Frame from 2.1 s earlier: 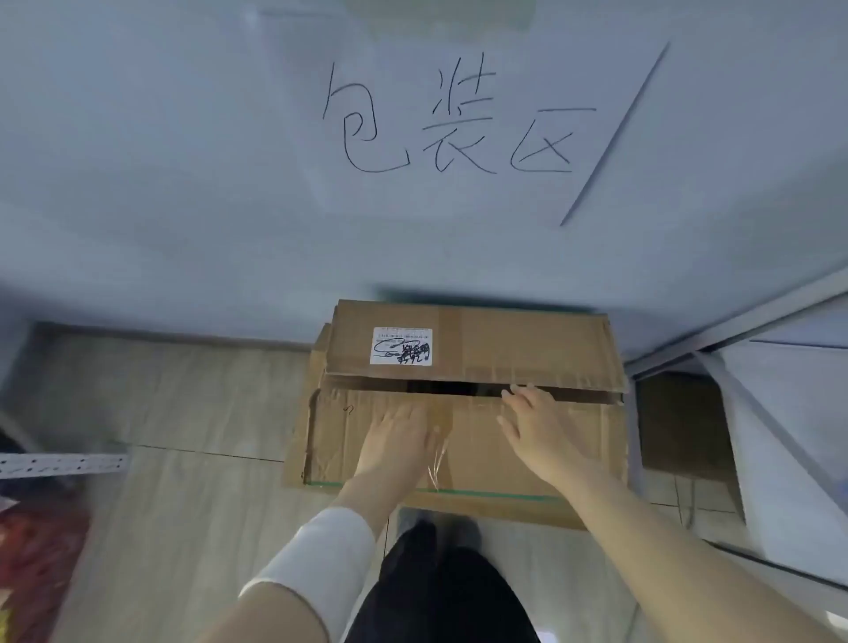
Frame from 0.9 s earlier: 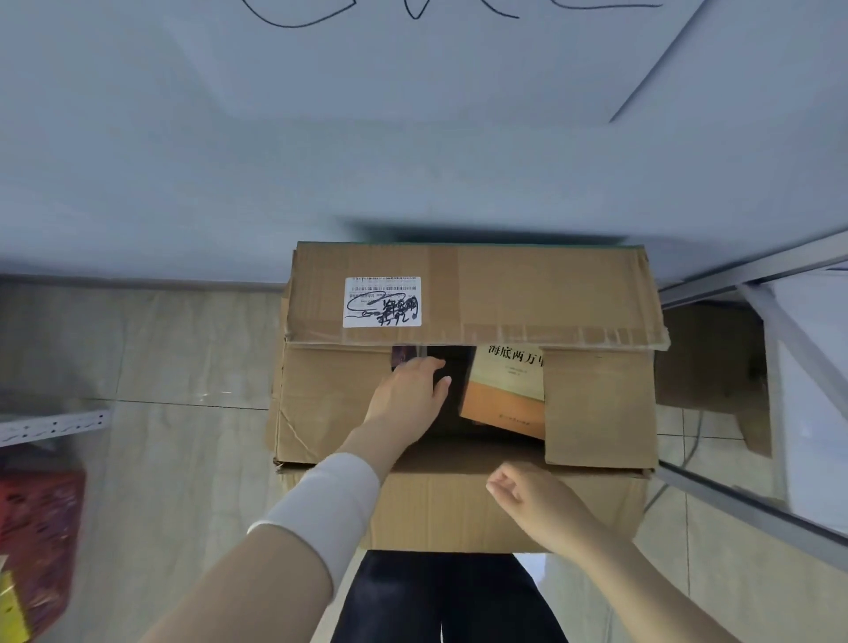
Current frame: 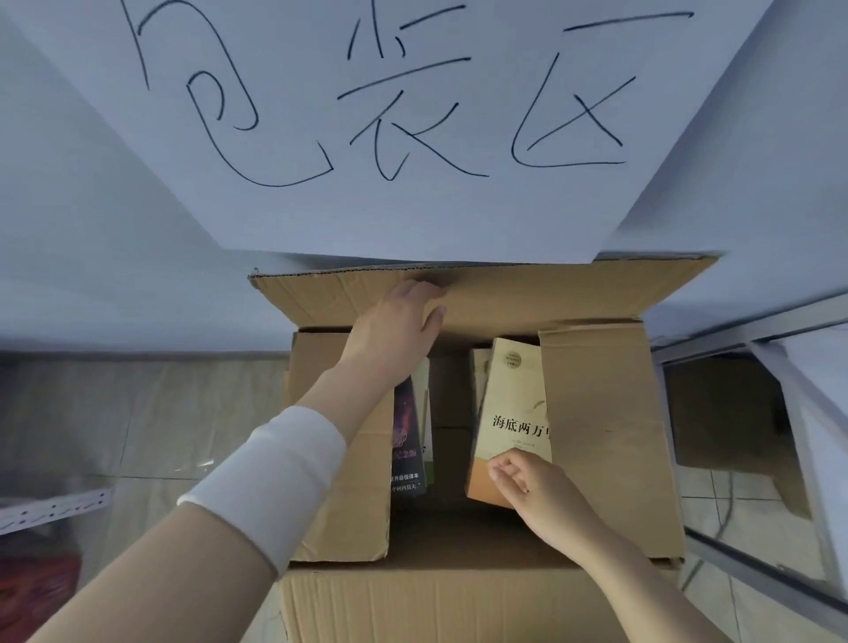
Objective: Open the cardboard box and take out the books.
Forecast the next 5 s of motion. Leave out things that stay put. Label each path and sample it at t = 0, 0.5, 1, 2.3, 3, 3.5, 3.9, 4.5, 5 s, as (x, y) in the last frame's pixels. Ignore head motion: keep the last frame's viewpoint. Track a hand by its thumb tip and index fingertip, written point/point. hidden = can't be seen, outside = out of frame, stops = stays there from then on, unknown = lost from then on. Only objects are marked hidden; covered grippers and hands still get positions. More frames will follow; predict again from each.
left hand: (439, 301)/(441, 281) (458, 320)/(457, 301) (471, 312)/(470, 294) (416, 436)/(395, 418) (240, 451)/(226, 426) (365, 313)/(377, 287) (372, 277)/(382, 253) (421, 336)/(430, 312) (487, 384)/(474, 363)
right hand: (490, 462)/(485, 460) (510, 465)/(522, 436) (734, 465)/(747, 445) (461, 305)/(462, 279) (478, 292)/(478, 276) (537, 289)/(540, 263) (543, 285)/(549, 260) (587, 318)/(580, 293) (600, 386)/(609, 365)

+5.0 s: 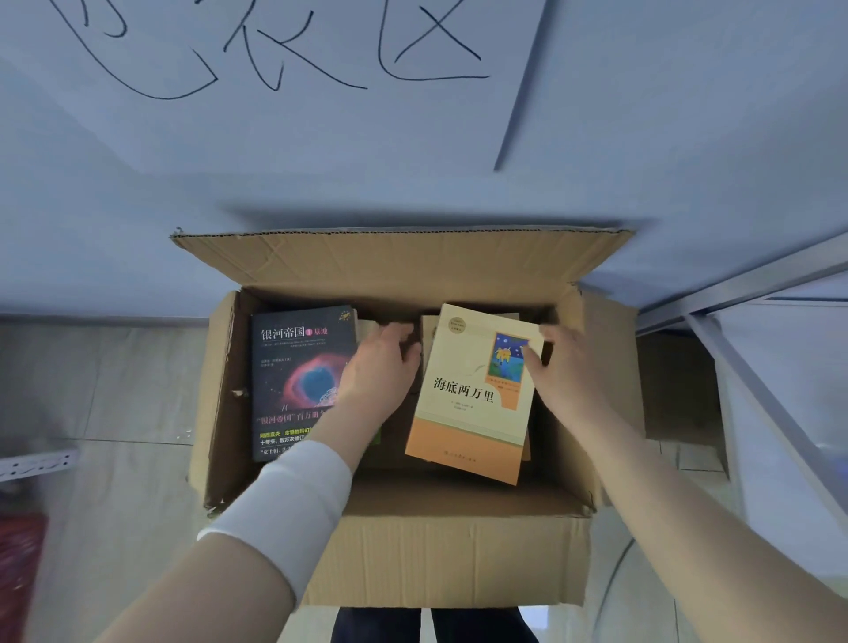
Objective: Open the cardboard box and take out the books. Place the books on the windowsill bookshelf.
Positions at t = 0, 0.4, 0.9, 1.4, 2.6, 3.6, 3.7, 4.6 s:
cream and orange book stack with blue cover picture (海底两万里): (474, 392) (479, 392) (486, 395) (472, 450) hidden hidden hidden hidden
left hand: (413, 341)/(407, 322) (442, 404)/(417, 405) (450, 409)/(428, 409) (423, 476)/(401, 470) unknown
right hand: (524, 345)/(537, 328) (507, 372)/(521, 379) (511, 364)/(526, 381) (510, 403)/(516, 404) unknown

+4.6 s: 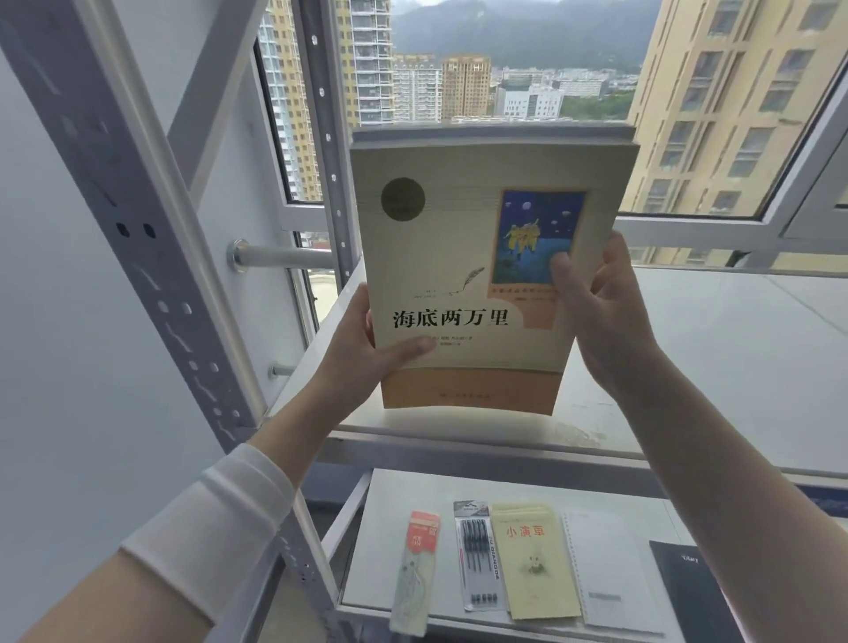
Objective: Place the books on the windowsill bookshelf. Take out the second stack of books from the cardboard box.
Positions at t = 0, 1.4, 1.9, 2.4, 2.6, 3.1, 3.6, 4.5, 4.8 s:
cream and orange book stack with blue cover picture (海底两万里): (484, 276) (458, 333) (453, 326) (453, 326) (454, 326) (454, 325) (448, 332) stops
left hand: (426, 349)/(409, 296) (426, 317)/(399, 324) (422, 313)/(390, 319) (419, 317)/(391, 327) (422, 315)/(389, 321) (423, 307)/(393, 315) (633, 401)/(603, 359) unknown
right hand: (543, 257)/(559, 235) (485, 304)/(498, 316) (486, 300)/(497, 310) (485, 300)/(500, 314) (486, 300)/(503, 316) (495, 292)/(517, 317) (717, 434)/(756, 385) unknown

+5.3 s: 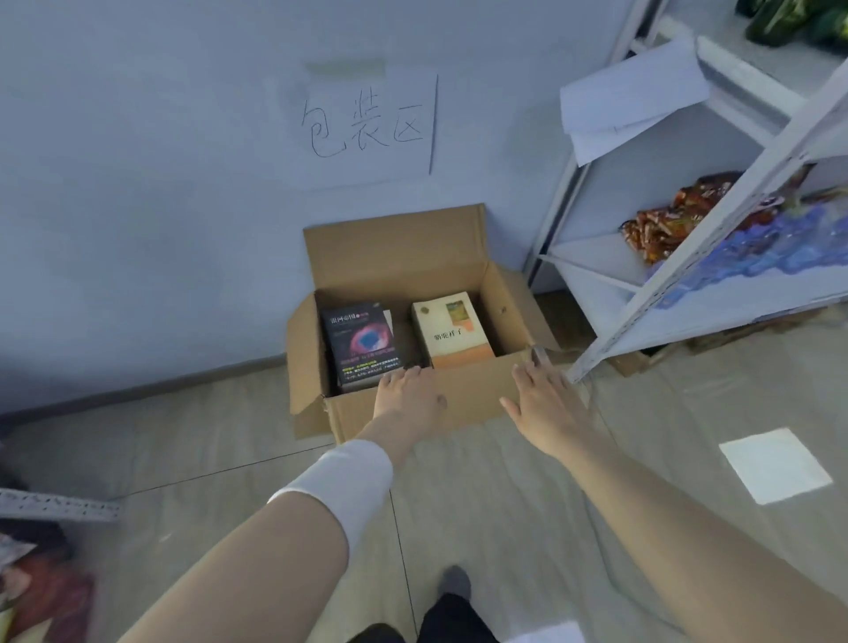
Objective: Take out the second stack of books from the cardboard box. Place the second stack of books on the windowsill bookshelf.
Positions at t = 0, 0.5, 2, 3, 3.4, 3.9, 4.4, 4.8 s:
cream and orange book stack with ochre cover picture (骆驼祥子): (452, 331) (452, 331) (463, 316) outside hidden hidden hidden hidden
left hand: (439, 392)/(429, 370) (449, 329)/(433, 327) (448, 328)/(435, 336) outside unknown
right hand: (500, 392)/(515, 360) (486, 312)/(494, 301) (467, 292)/(469, 305) outside unknown

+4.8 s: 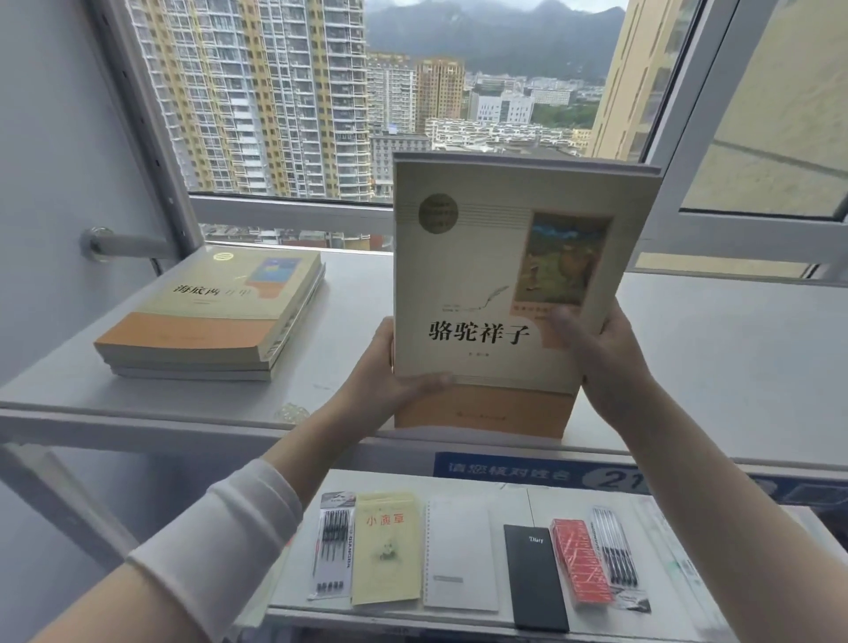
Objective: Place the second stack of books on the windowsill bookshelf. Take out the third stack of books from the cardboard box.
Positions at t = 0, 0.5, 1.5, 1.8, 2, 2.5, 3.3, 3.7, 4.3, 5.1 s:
cream and orange book stack with ochre cover picture (骆驼祥子): (506, 298) (442, 313) (400, 324) stops
left hand: (454, 379)/(429, 328) (406, 315)/(384, 334) (373, 324)/(324, 325) (388, 304)/(361, 290) (485, 322)/(466, 287) outside unknown
right hand: (546, 309)/(544, 279) (473, 270)/(478, 300) (429, 300)/(447, 313) (471, 290)/(494, 320) (568, 361)/(614, 325) unknown

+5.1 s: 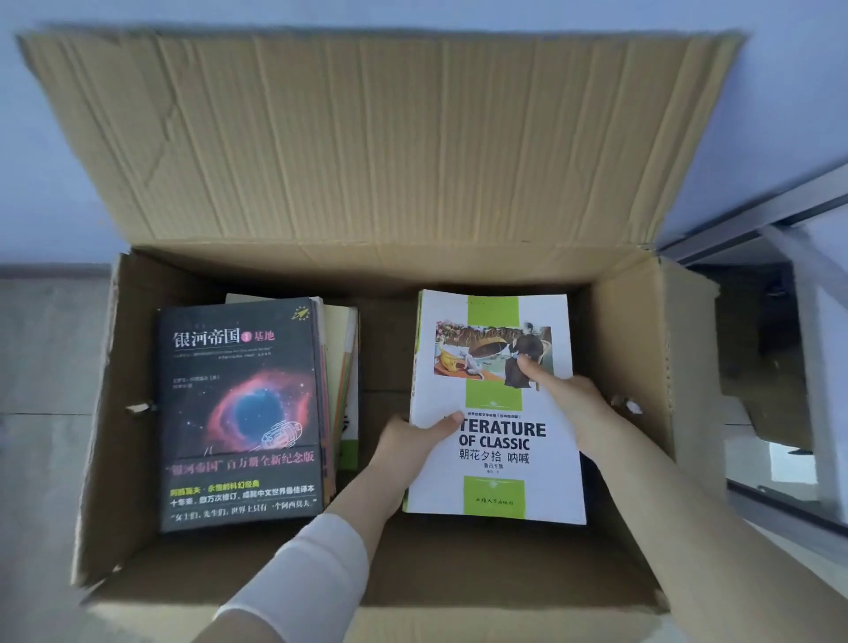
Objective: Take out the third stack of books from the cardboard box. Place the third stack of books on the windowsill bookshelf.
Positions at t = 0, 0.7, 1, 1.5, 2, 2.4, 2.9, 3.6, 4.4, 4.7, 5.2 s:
white and green Literature of Classic book stack: (494, 404) outside hidden hidden hidden hidden hidden hidden hidden hidden hidden

